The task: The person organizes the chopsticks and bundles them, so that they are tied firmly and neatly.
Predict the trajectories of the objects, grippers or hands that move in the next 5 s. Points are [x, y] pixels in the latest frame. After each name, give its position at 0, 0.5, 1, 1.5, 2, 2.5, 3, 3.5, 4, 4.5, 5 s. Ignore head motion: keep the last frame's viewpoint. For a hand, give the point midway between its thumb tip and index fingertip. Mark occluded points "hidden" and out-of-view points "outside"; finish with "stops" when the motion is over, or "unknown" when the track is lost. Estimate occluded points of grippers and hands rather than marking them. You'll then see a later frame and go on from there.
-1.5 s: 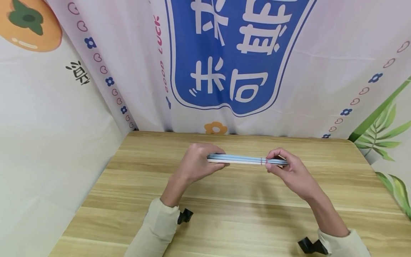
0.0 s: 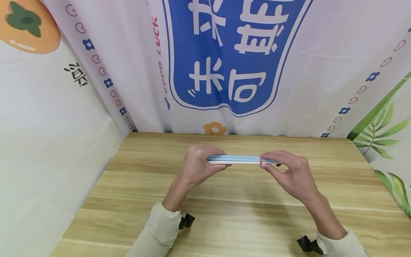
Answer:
red rubber band: [261, 161] [257, 161] [256, 162] [257, 165] [257, 163] [256, 165] [254, 164] [254, 166] [252, 165] [241, 161] [244, 164]
left hand: [221, 160] [222, 161] [222, 161] [226, 164] [226, 162] [229, 165] [229, 164] [230, 165] [230, 165] [221, 161] [218, 165]
right hand: [256, 162] [250, 163] [251, 164] [249, 167] [252, 165] [248, 166] [247, 166] [247, 167] [246, 167] [266, 166] [268, 167]

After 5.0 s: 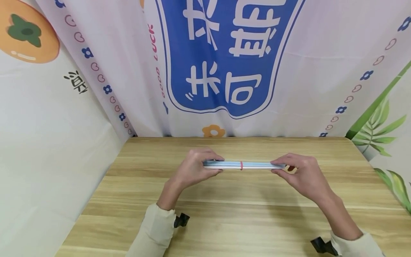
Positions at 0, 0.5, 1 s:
bundle of blue and white chopsticks: [244, 166] [243, 171] [243, 180]
red rubber band: [241, 166] [241, 171] [240, 180]
left hand: [216, 167] [212, 172] [213, 180]
right hand: [266, 168] [265, 173] [263, 181]

